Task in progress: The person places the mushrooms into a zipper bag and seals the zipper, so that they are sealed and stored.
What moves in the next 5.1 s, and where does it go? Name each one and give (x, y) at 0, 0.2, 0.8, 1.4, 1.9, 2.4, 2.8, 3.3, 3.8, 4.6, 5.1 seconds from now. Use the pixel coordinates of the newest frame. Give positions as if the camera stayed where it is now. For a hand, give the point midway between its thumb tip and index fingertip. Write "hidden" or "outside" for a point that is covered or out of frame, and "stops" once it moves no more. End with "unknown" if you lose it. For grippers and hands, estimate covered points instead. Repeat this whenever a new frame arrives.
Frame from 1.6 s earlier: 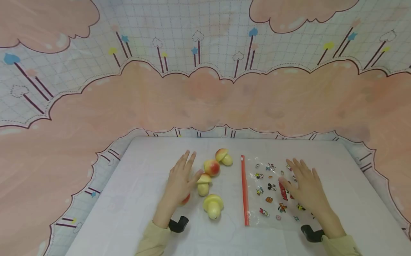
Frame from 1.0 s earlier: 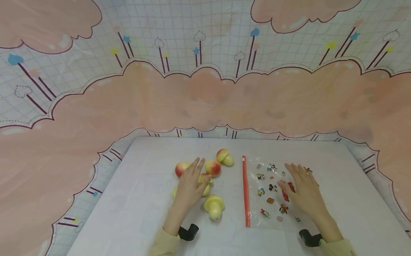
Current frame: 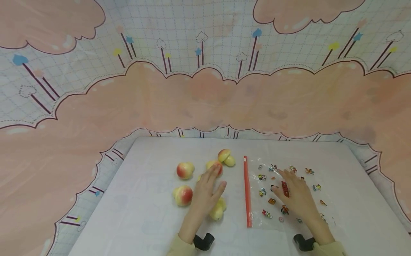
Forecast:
yellow toy mushroom with red cap: (218, 208) (218, 208) (218, 208) (218, 208) (218, 208) (218, 208) (210, 204) (213, 201) stops
left hand: (219, 174) (220, 175) (226, 178) (237, 183) (245, 186) (245, 189) (241, 191) (240, 195) (241, 198) (242, 201) (243, 201)
right hand: (271, 179) (269, 180) (265, 184) (260, 187) (261, 190) (262, 191) (262, 192) (263, 191) (264, 190) (265, 191) (268, 191)

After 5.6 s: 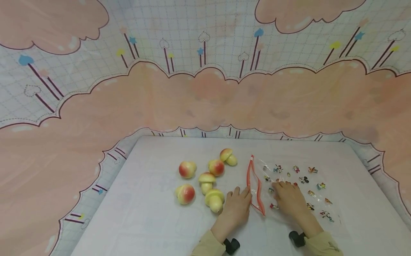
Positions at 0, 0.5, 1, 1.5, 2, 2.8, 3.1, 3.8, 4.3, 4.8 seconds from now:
right hand: (269, 189) (269, 191) (262, 188) (257, 188) (262, 189) (257, 192) (254, 189) (258, 190) (259, 191) (262, 187)

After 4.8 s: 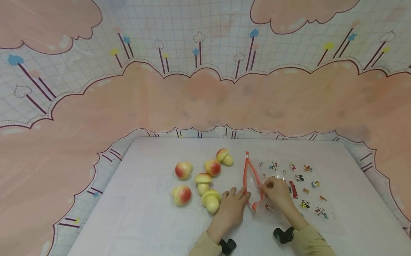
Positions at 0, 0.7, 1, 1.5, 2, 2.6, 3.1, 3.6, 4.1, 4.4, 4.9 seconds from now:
right hand: (258, 187) (258, 178) (260, 178) (259, 178) (267, 173) (278, 169) (285, 169) (274, 171) stops

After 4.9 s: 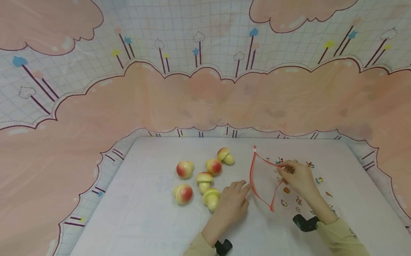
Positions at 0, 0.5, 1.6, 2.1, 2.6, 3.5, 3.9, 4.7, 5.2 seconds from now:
yellow toy mushroom with red cap: (212, 199) (212, 199) (212, 199) (215, 201) (216, 203) (219, 202) (221, 200) (233, 186) (242, 177)
left hand: (244, 191) (230, 188) (213, 191) (212, 196) (213, 198) (216, 198) (217, 196) (230, 181) (238, 173)

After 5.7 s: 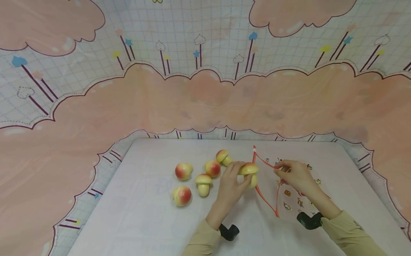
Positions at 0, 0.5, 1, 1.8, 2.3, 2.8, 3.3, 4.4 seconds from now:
clear printed bag with red zipper: (292, 191) (292, 191) (290, 190) (289, 189) (290, 189) (289, 188) (287, 187) (284, 186)
yellow toy mushroom with red cap: (250, 174) (257, 175) (259, 176) (260, 177) (263, 177) (264, 178) (267, 179) (280, 188)
left hand: (245, 170) (252, 170) (254, 172) (254, 173) (258, 173) (259, 174) (260, 174) (253, 173)

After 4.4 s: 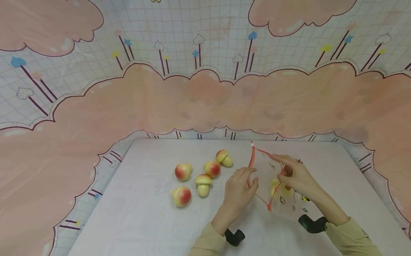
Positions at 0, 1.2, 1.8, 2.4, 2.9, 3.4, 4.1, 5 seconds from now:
left hand: (253, 174) (224, 173) (202, 174) (184, 178) (179, 184) (179, 190) (179, 193) (181, 186)

